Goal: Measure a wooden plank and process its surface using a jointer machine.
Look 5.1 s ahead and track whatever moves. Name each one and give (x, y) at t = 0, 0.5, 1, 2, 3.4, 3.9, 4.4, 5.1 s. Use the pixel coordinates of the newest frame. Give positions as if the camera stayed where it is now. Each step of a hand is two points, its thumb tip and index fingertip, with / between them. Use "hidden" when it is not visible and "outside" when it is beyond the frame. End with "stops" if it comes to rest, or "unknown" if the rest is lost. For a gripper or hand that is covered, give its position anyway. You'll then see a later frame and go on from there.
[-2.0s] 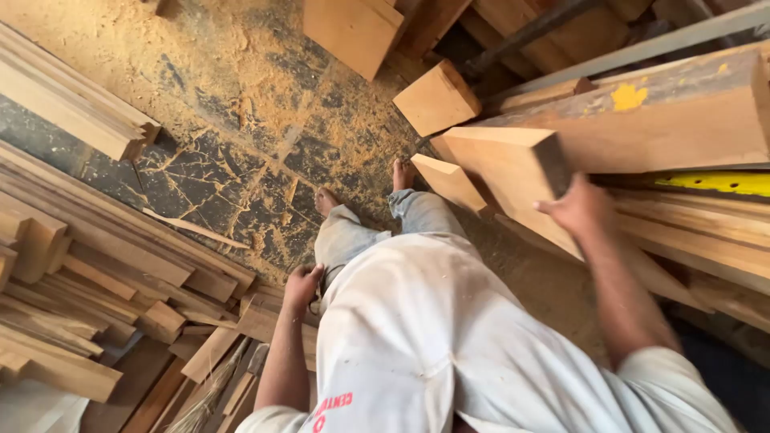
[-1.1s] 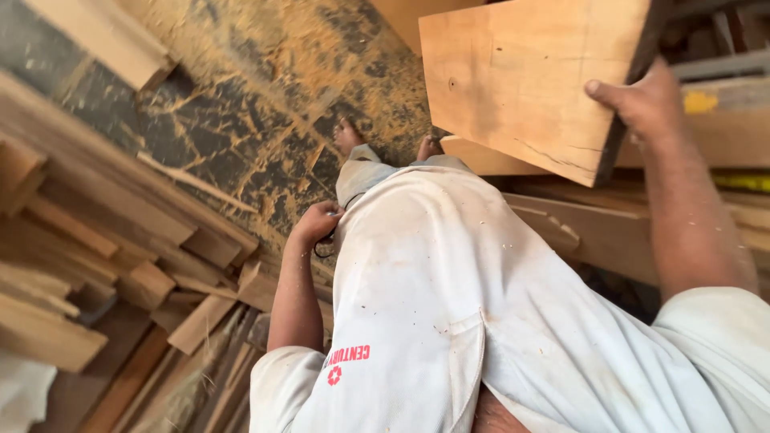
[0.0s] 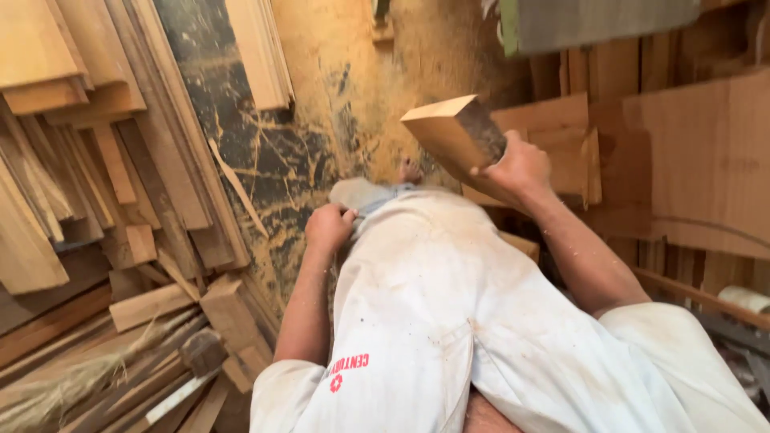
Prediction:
wide cracked wooden plank: (457, 142) (402, 66) outside outside outside stops
left hand: (355, 212)/(347, 215) (329, 122)/(360, 124) outside outside outside outside outside outside
right hand: (472, 172)/(507, 147) (522, 105)/(540, 66) (471, 111)/(458, 104) (450, 74)/(431, 53) unknown

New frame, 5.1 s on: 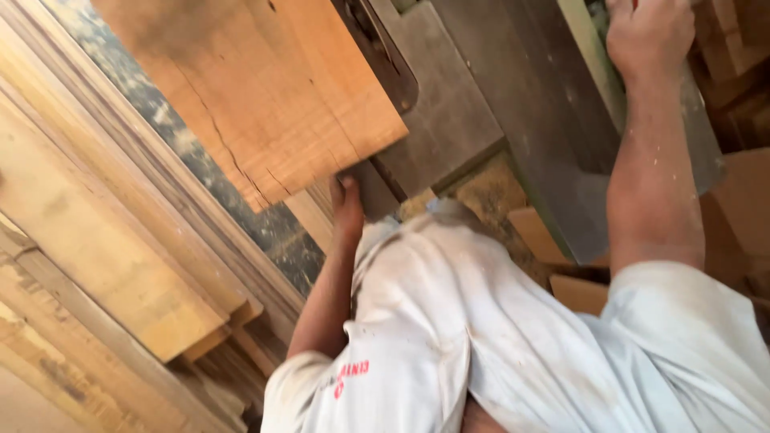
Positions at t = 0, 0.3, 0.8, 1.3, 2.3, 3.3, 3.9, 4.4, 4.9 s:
tape measure with green blade: hidden hidden hidden hidden (425, 223) (386, 103) (310, 84) stops
green machine fence with red and white bracket: (587, 48) (578, 37) (575, 33) (574, 26) (592, 78) (592, 78) (580, 83) (584, 78) (593, 80)
left hand: (351, 189)/(347, 182) (371, 275)/(371, 278) (408, 247)/(395, 229) (407, 251)/(399, 239) (391, 260)/(397, 230) (270, 183)/(271, 178) (225, 151)/(226, 148) (225, 147)/(226, 142) (224, 146)/(226, 139)
right hand: outside (616, 7)/(630, 16) (613, 7)/(629, 12) (614, 6)/(627, 12) (446, 215)/(427, 195) (610, 39)/(628, 24) (639, 64)/(647, 62) (633, 55)/(620, 30) (635, 49)/(621, 41)

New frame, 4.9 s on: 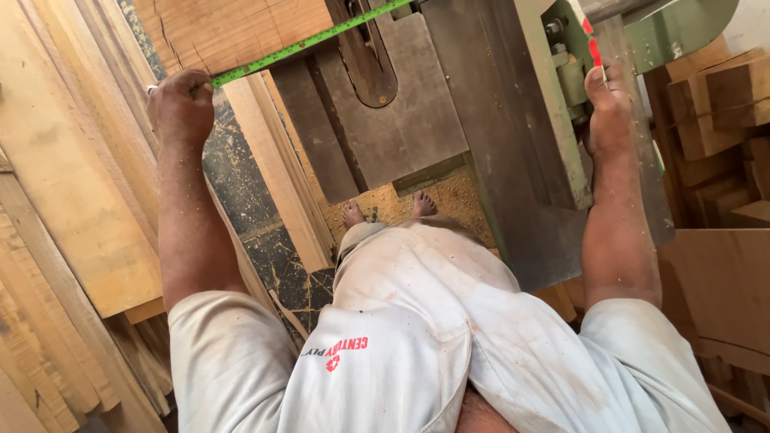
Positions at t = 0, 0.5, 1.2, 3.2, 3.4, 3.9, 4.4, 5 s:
wide cracked wooden plank: (235, 29) (235, 29) (235, 29) (235, 29) (235, 29) (235, 29) (235, 29) (235, 132)
tape measure with green blade: (303, 45) (307, 34) (325, 31) hidden hidden hidden hidden hidden
green machine fence with red and white bracket: (551, 72) (549, 61) (583, 110) stops
left hand: (204, 84)/(208, 79) (201, 81)/(205, 75) (200, 92)/(198, 88) (360, 282)/(351, 280) (349, 274)/(342, 273) (335, 271)/(320, 263) (228, 122)/(220, 120) (214, 89)/(189, 78)
right hand: (598, 67)/(589, 61) (594, 60)/(590, 66) (623, 41)/(628, 21) outside (494, 159)/(498, 132) (472, 122)/(484, 94) (512, 345)/(520, 337) (467, 328)/(475, 316)

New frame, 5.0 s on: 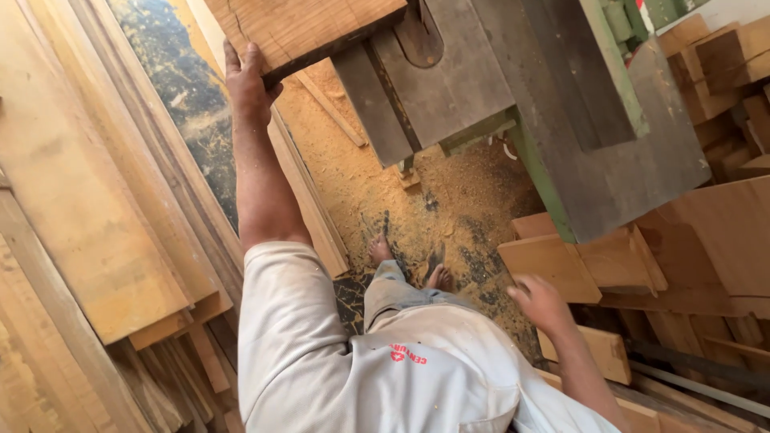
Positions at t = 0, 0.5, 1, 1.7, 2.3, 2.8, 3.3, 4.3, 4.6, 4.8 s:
wide cracked wooden plank: (307, 26) (400, 177) (464, 246) (512, 194) (516, 179) (515, 171) (518, 166) (515, 148) (514, 137) (509, 132)
left hand: (251, 45)/(223, 41) (400, 266)/(356, 243) (442, 289)/(392, 277) (468, 208)/(417, 195) (467, 189)/(416, 176) (466, 179)/(415, 167) (469, 172)/(416, 161) (462, 147)/(409, 135) (457, 131)/(403, 120) (453, 122)/(400, 112)
right hand: (510, 290)/(516, 279) (481, 263)/(469, 258) (559, 343)/(537, 321) (557, 313)/(552, 291) (550, 310)/(538, 283) (548, 294)/(529, 274) (549, 289)/(526, 267) (542, 264)/(518, 249) (539, 253)/(514, 238) (535, 246)/(515, 228)

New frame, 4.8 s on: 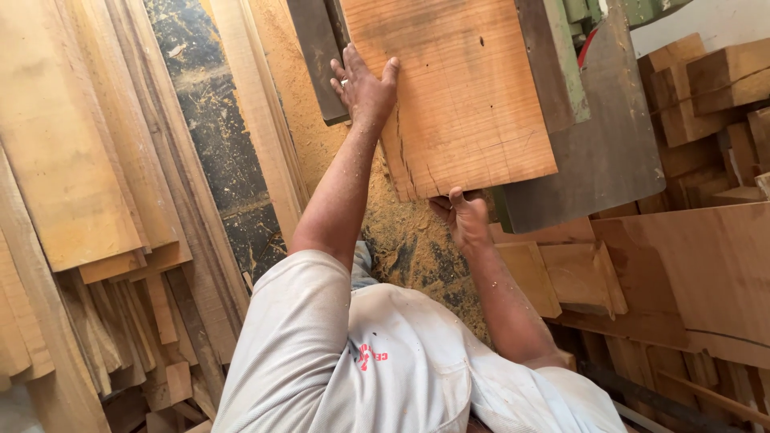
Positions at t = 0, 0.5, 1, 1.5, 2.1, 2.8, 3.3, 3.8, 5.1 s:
wide cracked wooden plank: (448, 79) (447, 69) (447, 65) (448, 61) (443, 51) (440, 37) (440, 24) (447, 19) outside
left hand: (395, 62)/(346, 45) (392, 49)/(343, 33) (392, 42)/(344, 28) (402, 77)/(354, 53) (390, 53)/(344, 32) (383, 26)/(338, 5) (384, 11)/outside (397, 52)/(359, 25) outside
right hand: (456, 191)/(446, 180) (453, 176)/(444, 166) (452, 168)/(442, 159) (451, 156)/(441, 149) (443, 134)/(432, 133) (435, 105)/(425, 110) (408, 91)/(405, 109) (412, 73)/(420, 89) (470, 7)/outside

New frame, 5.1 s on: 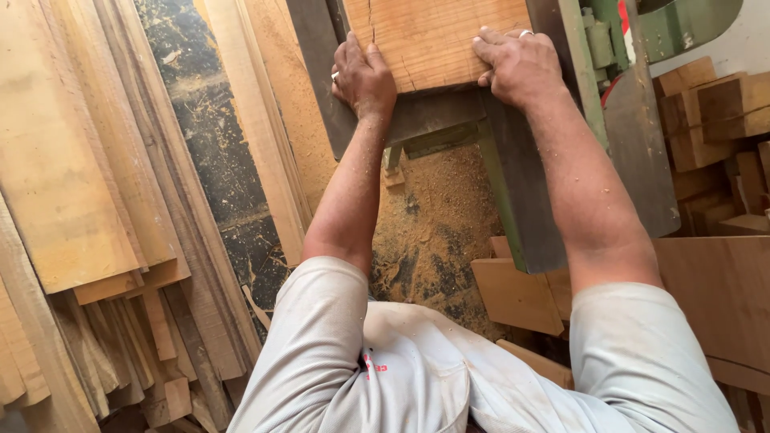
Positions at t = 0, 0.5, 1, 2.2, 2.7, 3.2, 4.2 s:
wide cracked wooden plank: (436, 38) (435, 18) (426, 5) outside outside hidden hidden
left hand: (372, 48)/(347, 34) (370, 16)/outside outside outside outside outside (354, 288)/(348, 273)
right hand: (477, 76)/(476, 41) (476, 42)/(474, 4) (465, 20)/outside unknown

